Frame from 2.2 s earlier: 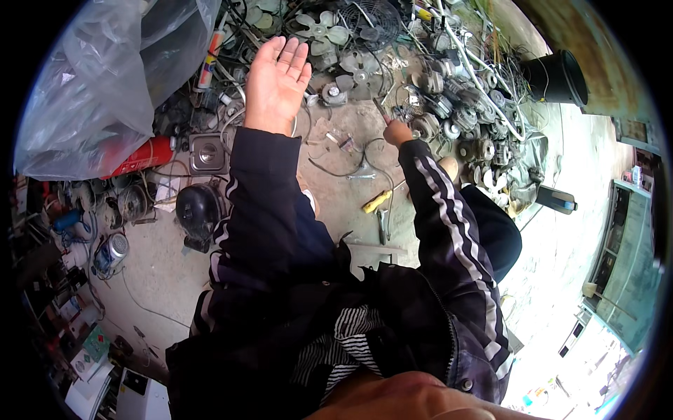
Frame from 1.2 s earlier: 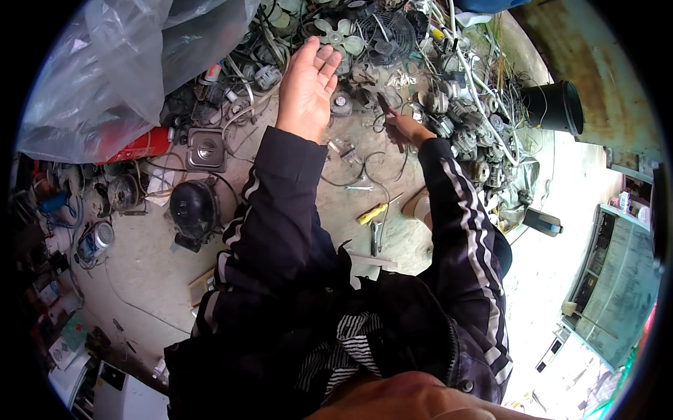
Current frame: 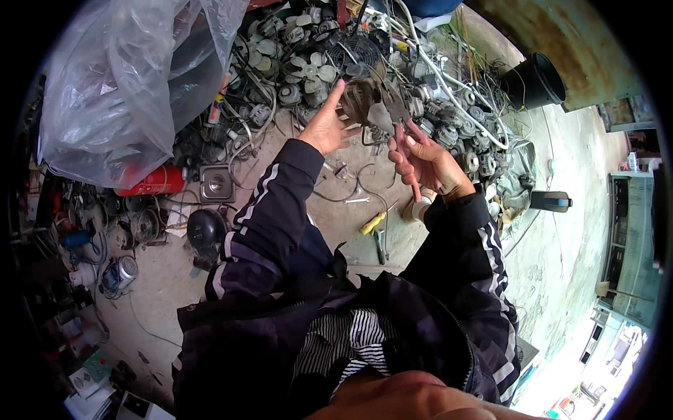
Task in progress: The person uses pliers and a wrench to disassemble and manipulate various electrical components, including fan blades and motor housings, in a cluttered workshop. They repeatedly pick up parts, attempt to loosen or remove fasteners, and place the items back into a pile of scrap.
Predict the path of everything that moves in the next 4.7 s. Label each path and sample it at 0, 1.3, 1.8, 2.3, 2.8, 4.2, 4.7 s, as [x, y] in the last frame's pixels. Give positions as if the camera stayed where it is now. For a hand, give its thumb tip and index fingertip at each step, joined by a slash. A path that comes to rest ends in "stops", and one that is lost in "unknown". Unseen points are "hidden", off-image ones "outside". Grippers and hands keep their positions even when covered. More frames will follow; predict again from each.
fan motor with five metal blades: [362, 102] [345, 87] [355, 78] [335, 65] [407, 120] [374, 109] [369, 108]
red-handled pliers: [403, 131] [392, 202] [376, 208] stops
left hand: [338, 82]/[360, 105] [302, 76]/[332, 98] [301, 78]/[338, 89] [289, 71]/[335, 80] [344, 100]/[367, 103] [343, 103]/[342, 102] [324, 90]/[337, 103]
right hand: [409, 139]/[395, 131] [385, 206]/[387, 211] [409, 118]/[396, 121] [391, 164]/[383, 159] [450, 135]/[437, 120] [400, 151]/[391, 130] [397, 203]/[400, 204]

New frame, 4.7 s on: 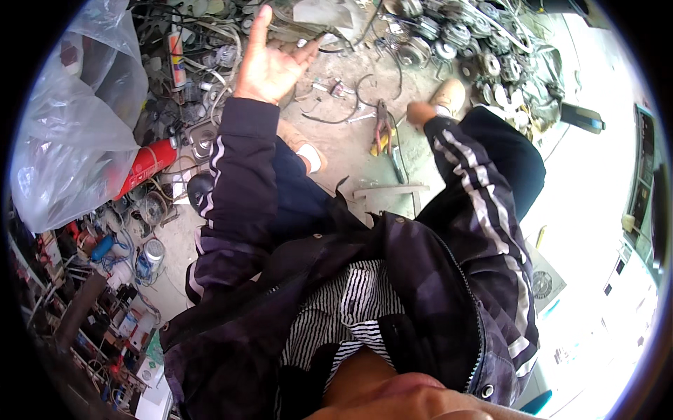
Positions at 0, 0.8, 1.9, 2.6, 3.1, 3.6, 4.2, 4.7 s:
fan motor with five metal blades: [312, 21] outside [305, 21] [321, 39] stops
red-handled pliers: [383, 125] [385, 116] [353, 28] [353, 51] [352, 47] [347, 51] [349, 48] [350, 54]
left hand: [263, 15]/[296, 22] [307, 23]/outside [324, 39]/[268, 8] [341, 65]/[300, 13] [340, 61]/[288, 11] [337, 63]/[293, 12] stops
right hand: [409, 116]/[412, 116] [381, 114]/[384, 121] [408, 68]/[386, 43] [393, 84]/[383, 52] [383, 77]/[378, 63] [384, 76]/[378, 56] [395, 65]/[385, 47] [389, 76]/[382, 69]

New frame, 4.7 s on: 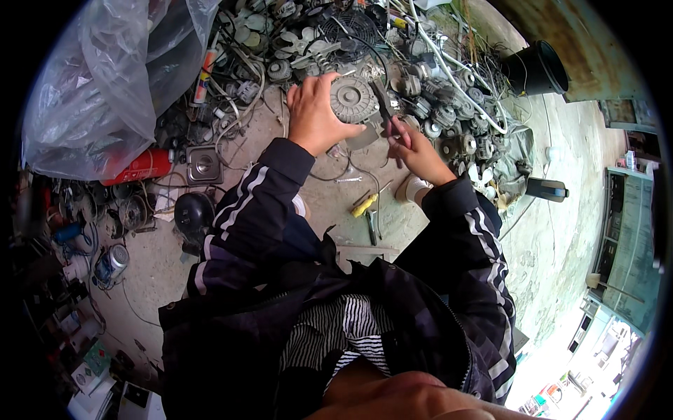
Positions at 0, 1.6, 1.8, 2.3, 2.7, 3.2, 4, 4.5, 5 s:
fan motor with five metal blades: [352, 99] [353, 105] [353, 110] [355, 127] [355, 133] [356, 133] [346, 103] [340, 96] [337, 97]
red-handled pliers: [389, 117] [386, 124] [385, 133] [383, 151] [382, 159] [382, 157] [415, 152] [384, 200] [376, 204]
left hand: [357, 127]/[337, 74] [355, 131]/[344, 80] [353, 135]/[345, 85] [349, 153]/[348, 102] [349, 159]/[349, 107] [351, 158]/[348, 109] [348, 110]/[327, 90] [324, 79]/[338, 92] [319, 75]/[336, 88]
right hand: [391, 142]/[386, 135] [381, 147]/[382, 132] [382, 151]/[383, 143] [381, 169]/[382, 167] [378, 174]/[379, 172] [379, 168]/[382, 170] [404, 150]/[402, 151] [366, 203]/[375, 206] [354, 188]/[354, 183]

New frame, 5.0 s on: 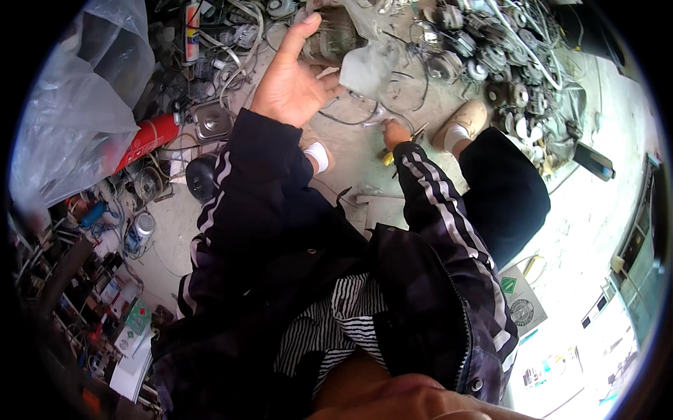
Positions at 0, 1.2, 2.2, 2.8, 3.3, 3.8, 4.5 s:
fan motor with five metal blades: [345, 40] outside [379, 18] [348, 14] [351, 16] [354, 18] [367, 25]
small silver wrench: [374, 123] [506, 21] [493, 49] [469, 68] [429, 79] [408, 72] [411, 97]
left hand: [310, 15]/[344, 27] outside [291, 20]/[342, 3] [252, 28]/[328, 1] [244, 30]/outside [250, 30]/[330, 0] [284, 44]/[342, 13]
right hand: [384, 131]/[384, 125] [496, 10]/[486, 3] [471, 38]/[441, 26] [455, 59]/[429, 66] [431, 75]/[412, 88] [418, 75]/[396, 83] [407, 79]/[392, 108]

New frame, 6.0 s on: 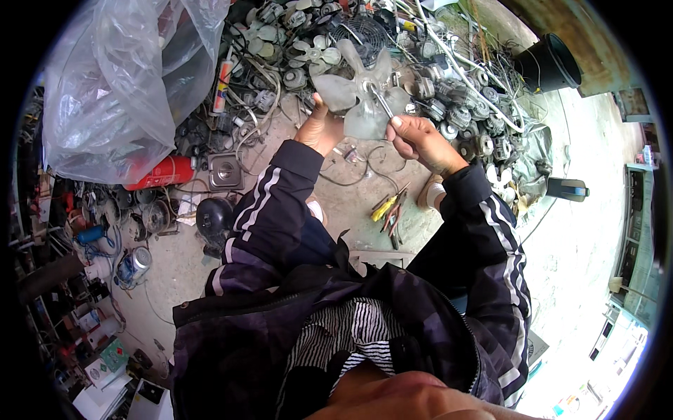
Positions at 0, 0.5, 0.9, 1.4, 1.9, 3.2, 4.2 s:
small silver wrench: [383, 103] [379, 101] [379, 99] [374, 106] [375, 108] [381, 113] [378, 116]
left hand: [316, 95]/[352, 83] [353, 105]/[366, 97] [356, 101]/[364, 97] [360, 107]/[358, 97] [366, 108]/[361, 102] [374, 118]/[348, 91] [369, 121]/[328, 84]
right hand: [396, 119]/[392, 139] [388, 118]/[383, 139] [391, 112]/[390, 132] [384, 119]/[385, 136] [382, 122]/[379, 138] stops

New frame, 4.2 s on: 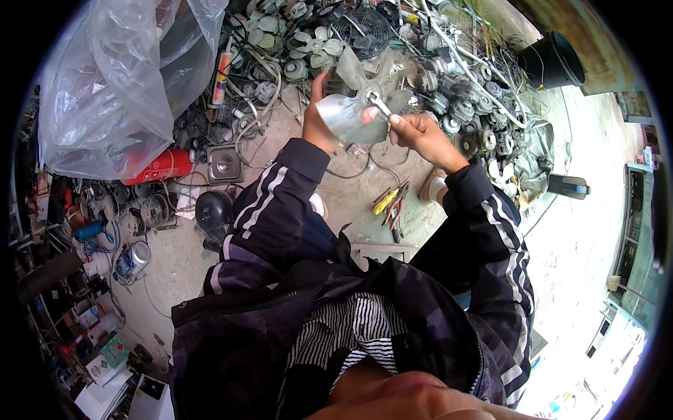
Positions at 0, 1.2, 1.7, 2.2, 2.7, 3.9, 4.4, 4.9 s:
fan motor with five metal blades: [364, 97] [358, 90] [360, 96] [374, 119] [364, 96] [359, 94] [370, 112] [352, 89]
small silver wrench: [384, 108] [383, 101] [387, 101] [403, 111] [398, 95] [385, 103] [401, 109] [382, 95]
left hand: [374, 114]/[332, 75] [370, 99]/[362, 93] [373, 106]/[362, 106] [385, 135]/[369, 120] [375, 104]/[366, 96] [370, 102]/[359, 98] [380, 124]/[365, 110] [362, 96]/[354, 85]
right hand: [392, 117]/[393, 142] [399, 116]/[391, 131] [403, 112]/[403, 128] [416, 95]/[424, 95] [426, 89]/[413, 91] [400, 118]/[399, 129] [426, 94]/[423, 93] [407, 105]/[397, 103]

